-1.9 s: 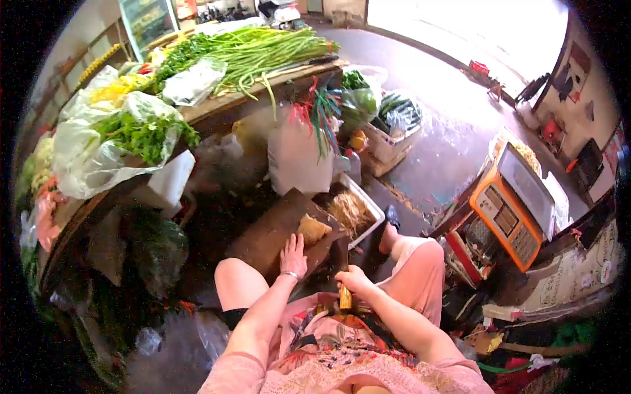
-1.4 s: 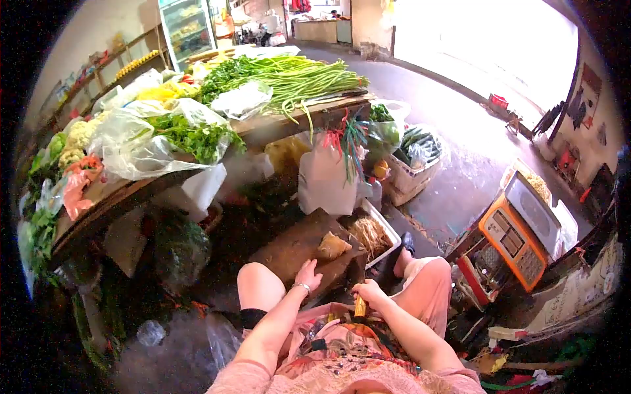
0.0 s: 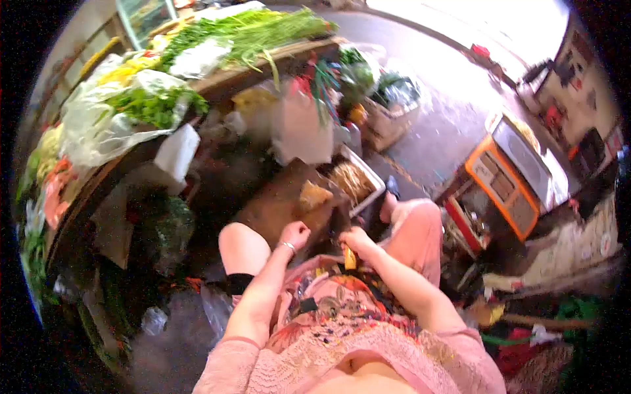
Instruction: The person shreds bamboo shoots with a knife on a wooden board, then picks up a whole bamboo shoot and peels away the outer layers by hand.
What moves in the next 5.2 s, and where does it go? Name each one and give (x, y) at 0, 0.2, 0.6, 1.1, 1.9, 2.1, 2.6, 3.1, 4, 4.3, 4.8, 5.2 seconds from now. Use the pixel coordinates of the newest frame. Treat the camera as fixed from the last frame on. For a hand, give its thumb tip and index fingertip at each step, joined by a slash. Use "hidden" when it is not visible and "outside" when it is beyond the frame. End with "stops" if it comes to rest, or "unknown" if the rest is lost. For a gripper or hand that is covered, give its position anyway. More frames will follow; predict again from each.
left hand: (308, 230)/(306, 230) (324, 235)/(322, 238) (318, 240)/(316, 239) stops

